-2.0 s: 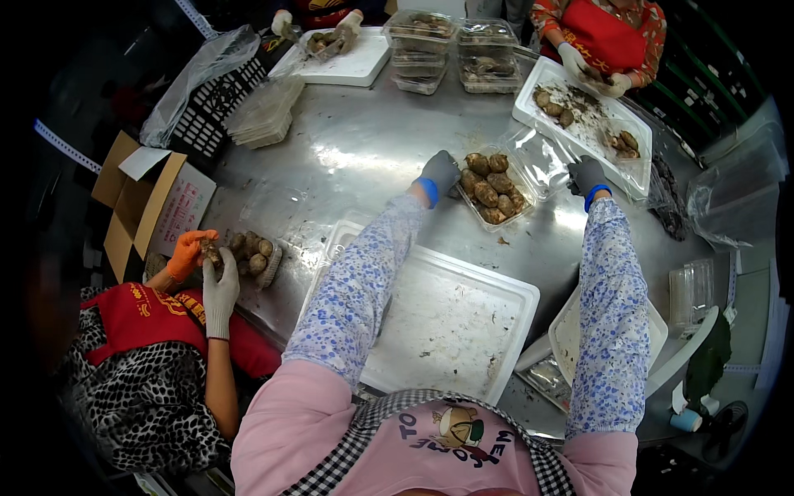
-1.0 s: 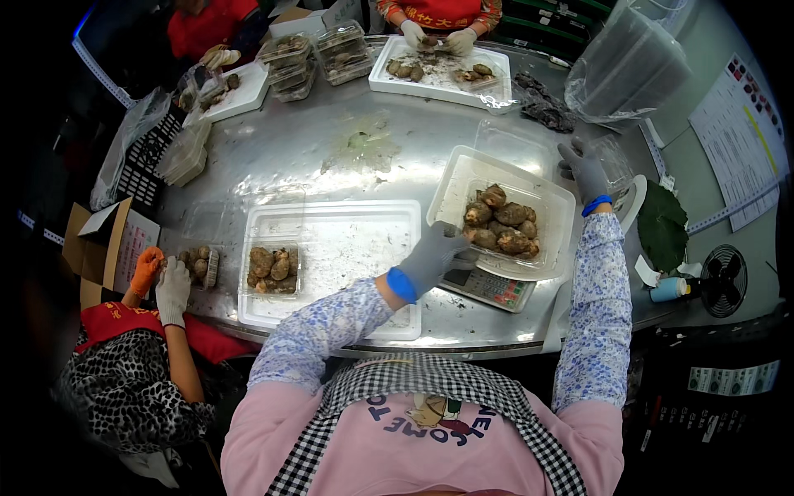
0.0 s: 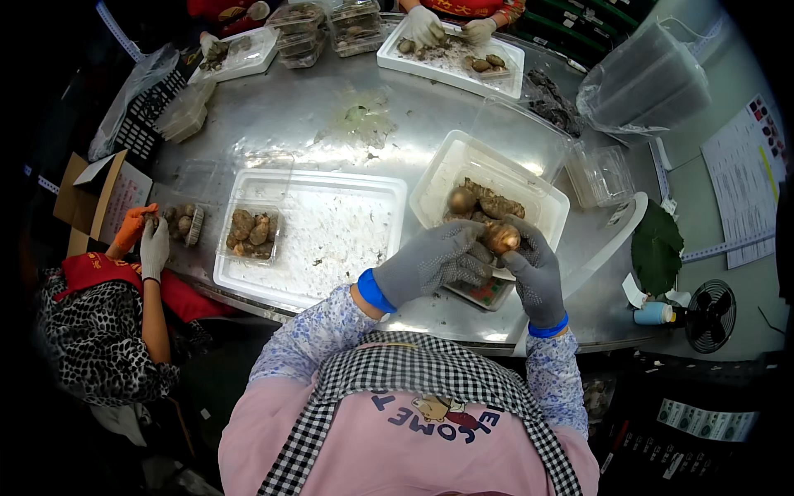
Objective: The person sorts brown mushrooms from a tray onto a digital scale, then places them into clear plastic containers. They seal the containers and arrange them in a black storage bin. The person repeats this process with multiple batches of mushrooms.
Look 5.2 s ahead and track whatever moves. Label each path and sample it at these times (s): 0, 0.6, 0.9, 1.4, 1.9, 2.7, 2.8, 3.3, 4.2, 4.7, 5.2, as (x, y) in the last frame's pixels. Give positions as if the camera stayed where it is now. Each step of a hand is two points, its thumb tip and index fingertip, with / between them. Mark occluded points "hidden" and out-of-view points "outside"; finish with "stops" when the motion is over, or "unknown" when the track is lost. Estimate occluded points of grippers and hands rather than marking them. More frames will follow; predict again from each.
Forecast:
clear clamshell box of taro: (486, 211) (486, 211) (486, 211) (486, 211) (486, 211) (486, 211) (486, 211) (486, 211) (490, 217) (488, 217) (553, 283)
brown taro root: (500, 238) (457, 300) (462, 240) (487, 188) (487, 188) (487, 188) (487, 188) (487, 188) (484, 192) (481, 192) hidden
left hand: (473, 240)/(486, 231) (466, 323)/(467, 287) (464, 269)/(463, 232) (426, 174)/(424, 155) (347, 209)/(346, 196) (426, 190)/(428, 175) (425, 188)/(429, 174) (423, 174)/(427, 161) (439, 226)/(434, 203) (442, 226)/(442, 204) (504, 325)/(510, 289)
right hand: (504, 256)/(503, 221) (470, 302)/(476, 297) (452, 308)/(459, 312) (459, 321)/(456, 309) (451, 330)/(449, 322) (494, 310)/(494, 307) (514, 301)/(513, 299) (570, 258)/(568, 244) (529, 266)/(533, 253) (524, 263)/(515, 269) (583, 336)/(573, 295)

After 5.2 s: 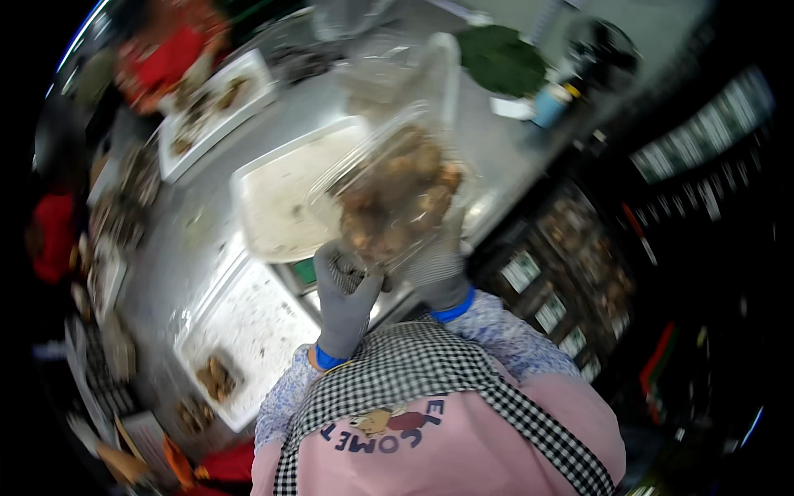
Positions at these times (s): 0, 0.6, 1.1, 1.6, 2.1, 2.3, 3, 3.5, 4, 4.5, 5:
clear clamshell box of taro: (395, 192) (546, 304) (628, 343) (605, 324) (562, 228) (562, 228) hidden hidden hidden hidden hidden
clear clamshell box of taro: (217, 376) (217, 376) (217, 376) (217, 376) (217, 376) (217, 376) (219, 376) (218, 335) stops
brown taro root: (208, 411) (208, 411) (208, 411) (208, 411) (208, 411) (208, 411) (208, 411) (208, 411) (206, 399) (207, 371) (211, 350)
left hand: (376, 275)/(349, 244) (489, 289)/(495, 276) (472, 273)/(477, 268) (464, 276)/(466, 270) (418, 282)/(419, 272) (350, 300)/(349, 290) (243, 382)/(230, 376) (228, 359)/(213, 353) (212, 399)/(203, 398) (207, 385)/(201, 367) (196, 365)/(192, 363)
right hand: (462, 205)/(415, 184) (569, 316)/(563, 302) (641, 350)/(639, 340) (622, 349)/(631, 337) (591, 229)/(597, 212) (433, 243)/(425, 236) (268, 348)/(267, 345) (269, 338)/(273, 339) (274, 351)/(277, 353) (271, 363)/(275, 365) (257, 313)/(263, 307)

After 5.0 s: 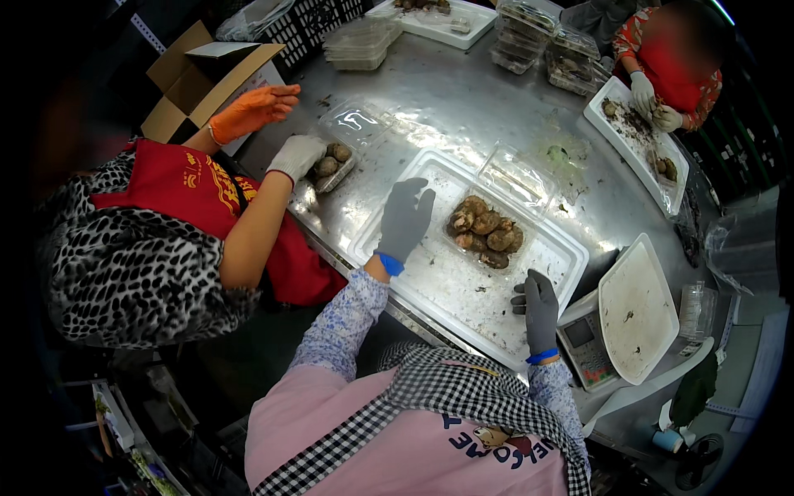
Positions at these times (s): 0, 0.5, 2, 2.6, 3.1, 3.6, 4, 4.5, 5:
clear clamshell box of taro: (485, 232) (512, 252) (639, 321) stops
clear plastic clamshell container: (331, 165) (331, 165) (327, 166) (393, 196) (440, 218) (381, 128) (353, 112) (360, 114) (360, 114)
brown taro root: (462, 219) (487, 242) hidden hidden hidden hidden hidden hidden hidden
brown taro root: hidden hidden hidden hidden hidden (440, 222) (440, 222) (463, 233) (491, 275)
left hand: (432, 197)/(428, 187) (476, 238)/(475, 224) (335, 186)/(327, 180) (414, 246)/(412, 238) (427, 247)/(430, 241) (368, 155)/(371, 153) (372, 135)/(366, 121) (419, 227)/(427, 218) (487, 292)/(482, 258)
right hand: (526, 281)/(522, 276) (545, 281)/(550, 291) (513, 312)/(510, 304) (485, 257)/(486, 243) (488, 210)/(493, 189) (501, 236)/(502, 225) (477, 250)/(480, 233) (459, 248)/(459, 218) (487, 293)/(496, 256)

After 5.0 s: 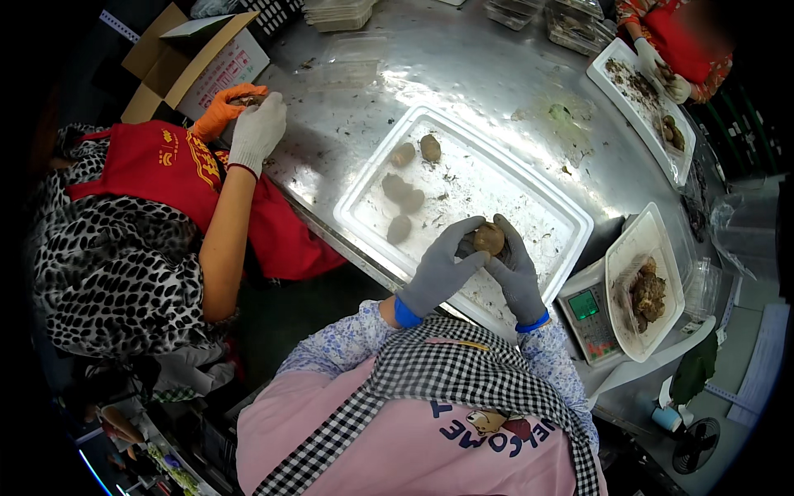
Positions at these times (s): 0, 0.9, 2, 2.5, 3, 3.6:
brown taro root: (489, 239) (490, 255) (498, 258) (543, 238) (560, 223) (560, 223)
brown taro root: (412, 201) (412, 201) (412, 201) (412, 201) (463, 224) (507, 233)
left hand: (484, 257)/(479, 220) (484, 265)/(480, 239) (482, 253)/(483, 242) (438, 252)/(450, 235) (455, 239)/(459, 208) (459, 224)/(464, 192)
right hand: (484, 259)/(494, 218) (489, 272)/(500, 229) (492, 275)/(503, 234) (535, 251)/(550, 222) (493, 251)/(489, 231) (501, 244)/(508, 222)

